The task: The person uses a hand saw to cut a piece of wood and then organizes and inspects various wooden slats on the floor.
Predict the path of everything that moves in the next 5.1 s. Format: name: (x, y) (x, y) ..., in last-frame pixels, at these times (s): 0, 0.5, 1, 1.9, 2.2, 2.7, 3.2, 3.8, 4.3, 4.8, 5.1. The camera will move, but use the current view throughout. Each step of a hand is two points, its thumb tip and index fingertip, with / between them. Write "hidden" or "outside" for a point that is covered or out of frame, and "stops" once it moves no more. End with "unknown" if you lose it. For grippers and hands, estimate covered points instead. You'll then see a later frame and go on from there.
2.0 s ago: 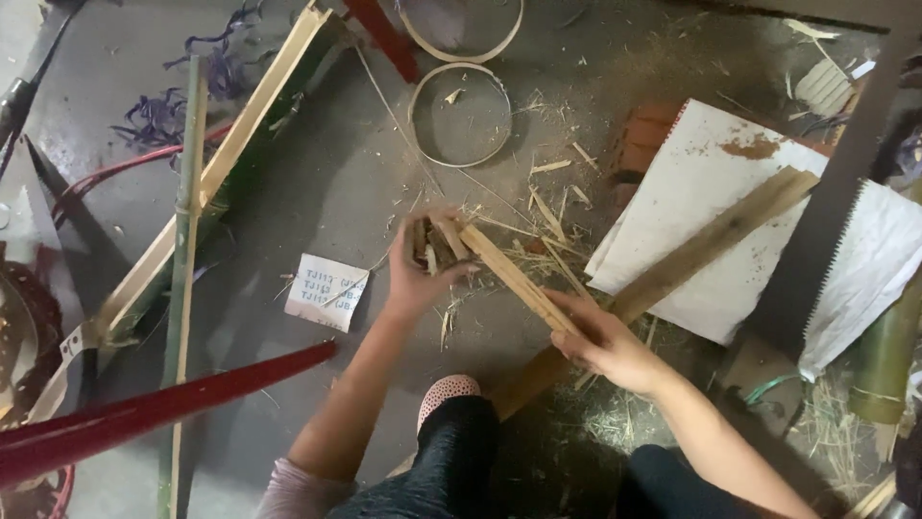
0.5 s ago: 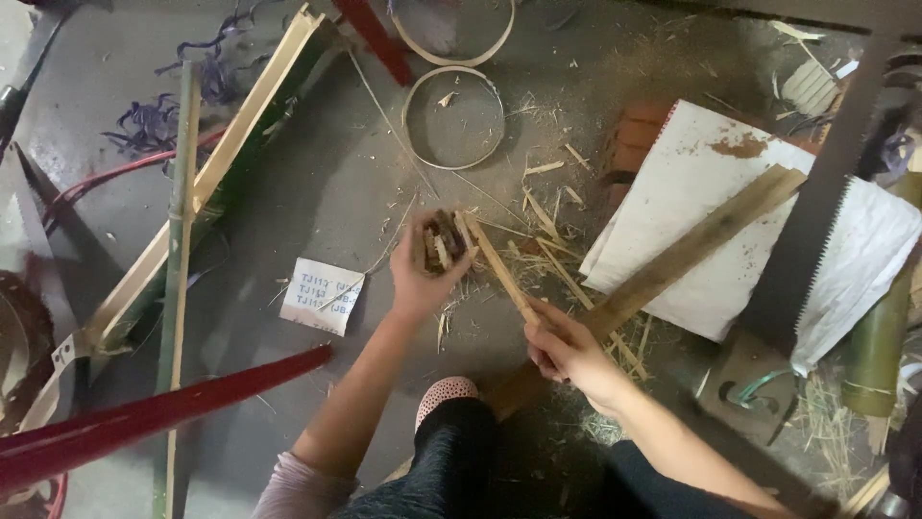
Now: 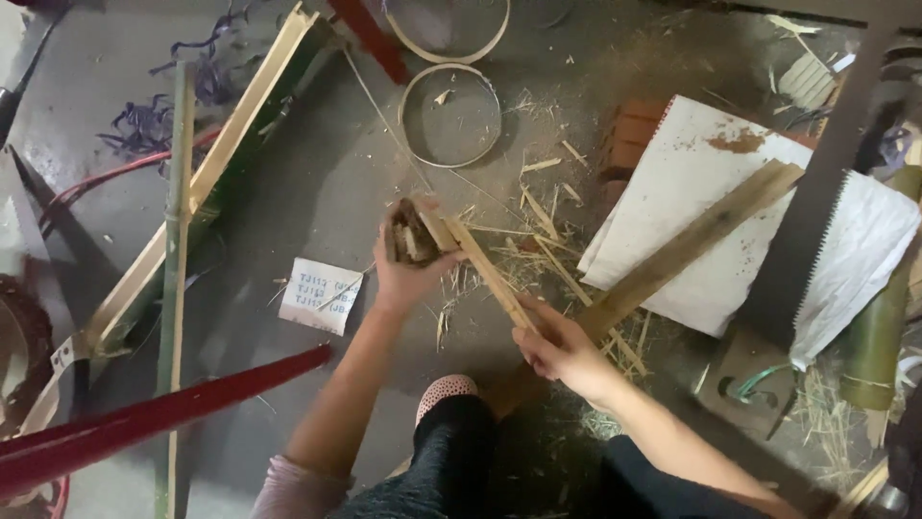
bundle of short wooden slats: (415, 234) (350, 147) (342, 177) (345, 185) stops
short light wooden slat with a dark knot: (493, 277) (554, 250) (677, 276) (740, 268) (716, 242) (720, 212) (696, 208) (701, 214) (712, 215) (711, 226) (698, 249)
long dark wooden slat: (602, 313) (602, 313) (602, 313) (584, 297) (584, 296) (569, 283) (574, 278) (587, 291) (587, 296) (615, 291) (603, 311)
left hand: (475, 252)/(413, 200) (377, 170)/(327, 135) (412, 176)/(346, 132) (584, 303)/(568, 249) (582, 296)/(568, 250) (571, 278)/(553, 276) (580, 269)/(554, 269) (596, 287)/(572, 279) (597, 291)/(563, 290) (628, 285)/(596, 272) (614, 301)/(588, 296)
right hand: (519, 331)/(511, 302) (577, 311)/(568, 287) (675, 342)/(681, 312) (741, 324)/(735, 301) (696, 293)/(713, 271) (671, 270)/(708, 248) (660, 248)/(683, 227) (655, 271)/(673, 242) (669, 263)/(678, 243) (667, 270)/(676, 251) (737, 267)/(767, 241)

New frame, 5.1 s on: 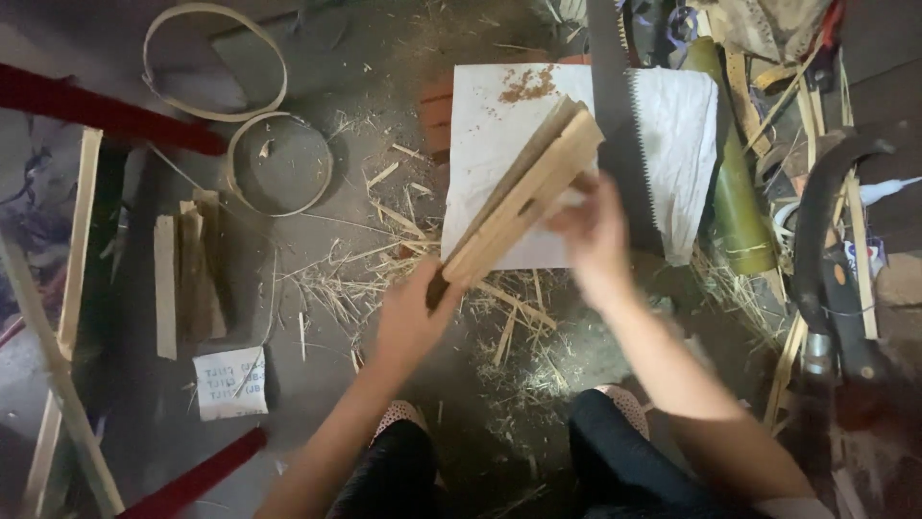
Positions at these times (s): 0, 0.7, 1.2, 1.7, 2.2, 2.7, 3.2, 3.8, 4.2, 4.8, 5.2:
short light wooden slat with a dark knot: (524, 199) (563, 265) (540, 203) (493, 103) (507, 107) (516, 115) (515, 114) (535, 121) (559, 99) (675, 80) (544, 124)
long dark wooden slat: (426, 303) (454, 364) (433, 316) (415, 191) (424, 200) (434, 206) (431, 198) (448, 208) (468, 176) (482, 186) (368, 215)
hand saw: (617, 144) (617, 144) (617, 144) (617, 144) (617, 144) (617, 144) (617, 144) (674, 168) (745, 156) (829, 170) (811, 182)
left hand: (470, 279)/(451, 283) (488, 352)/(468, 340) (461, 301)/(445, 297) (448, 183)/(428, 183) (458, 192)/(443, 190) (465, 199)/(449, 195) (461, 193)/(443, 187) (476, 198)/(461, 195) (500, 171)/(486, 163) (592, 113)/(590, 102) (464, 168)/(451, 156)
right hand: (553, 205)/(569, 169) (624, 212)/(631, 163) (603, 130)/(605, 103) (589, 119)/(599, 81) (631, 248)/(648, 228) (631, 208)/(661, 179) (603, 332)/(626, 315) (740, 357)/(739, 365) (762, 346)/(761, 363) (802, 411)/(836, 401) (745, 341)/(759, 340)

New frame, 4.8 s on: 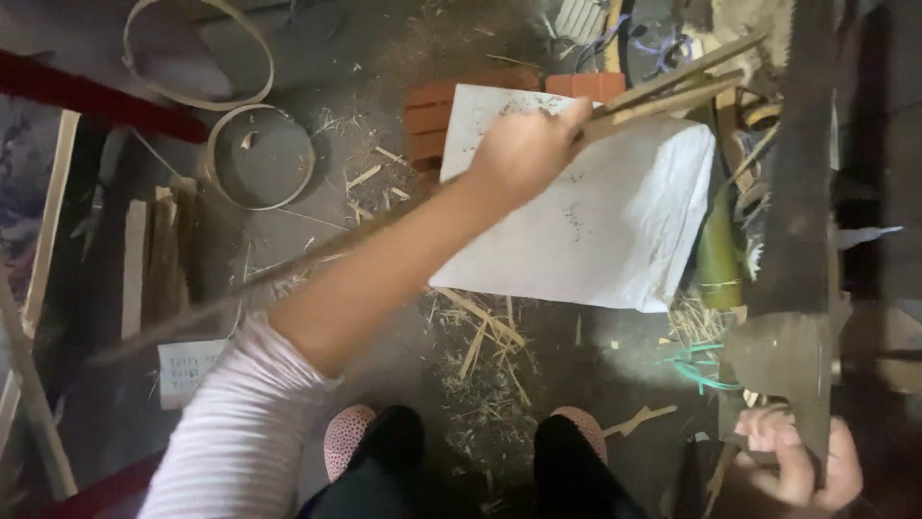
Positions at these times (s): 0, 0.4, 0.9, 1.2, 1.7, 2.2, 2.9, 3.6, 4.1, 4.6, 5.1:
short light wooden slat with a dark knot: (660, 107) (528, 138) (475, 111) (442, 105) (409, 56) (471, 121) (487, 124) (486, 119) (509, 113) stops
long dark wooden slat: (461, 195) (342, 214) (323, 188) (301, 183) (271, 140) (294, 192) (306, 187) (312, 188) (323, 176) stops
hand saw: (797, 216) (796, 223) (690, 130) stops
folded white sack: (573, 199) (573, 199) (573, 199) (548, 208) (539, 179) (551, 166) stops
left hand: (576, 132)/(574, 121) (445, 175)/(432, 162) (398, 161)/(386, 152) (368, 156)/(353, 146) (328, 123)/(302, 116) (393, 166)/(376, 158) (406, 158)/(392, 150) (405, 162)/(394, 149) (426, 155)/(414, 142) (425, 152)/(410, 138) (431, 150)/(402, 143)
right hand: (755, 449)/(790, 442) (711, 372)/(724, 372) (571, 257)/(591, 212) (550, 190)/(550, 150) (557, 82)/(570, 76) (586, 91)/(586, 22) (555, 90)/(549, 58) (562, 97)/(554, 68) (580, 95)/(578, 69) stops

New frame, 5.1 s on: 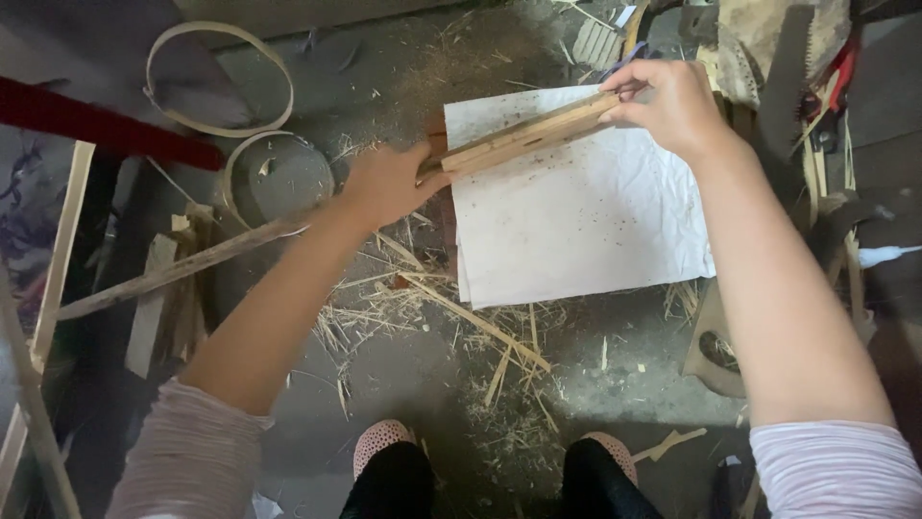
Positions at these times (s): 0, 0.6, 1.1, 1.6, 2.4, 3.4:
short light wooden slat with a dark knot: (530, 137) (565, 128) stops
long dark wooden slat: (346, 199) (365, 197) (370, 195) (364, 198) (362, 204) (358, 204)
left hand: (455, 176)/(423, 169) (484, 170)/(457, 145) (479, 168)/(439, 161) (479, 172)/(448, 159) (477, 171)/(447, 163) (477, 172)/(442, 164)
right hand: (605, 119)/(604, 89) (640, 108)/(641, 80) (634, 103)/(634, 76) (681, 160)/(706, 120) (643, 98)/(652, 77) (642, 95)/(644, 85)

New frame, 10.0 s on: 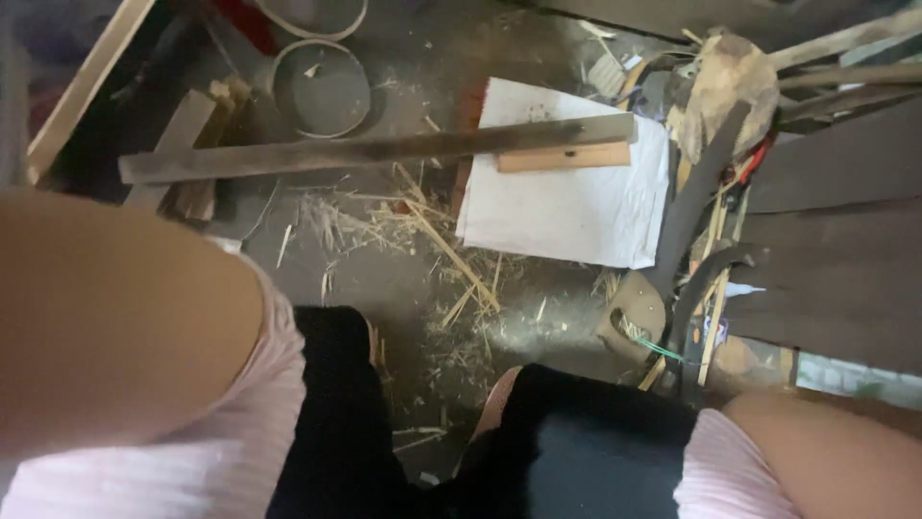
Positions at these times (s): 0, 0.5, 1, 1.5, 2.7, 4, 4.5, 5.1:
long dark wooden slat: (377, 148) (377, 148) (377, 148) (388, 153) (394, 136) (371, 160) (371, 166) (371, 170)

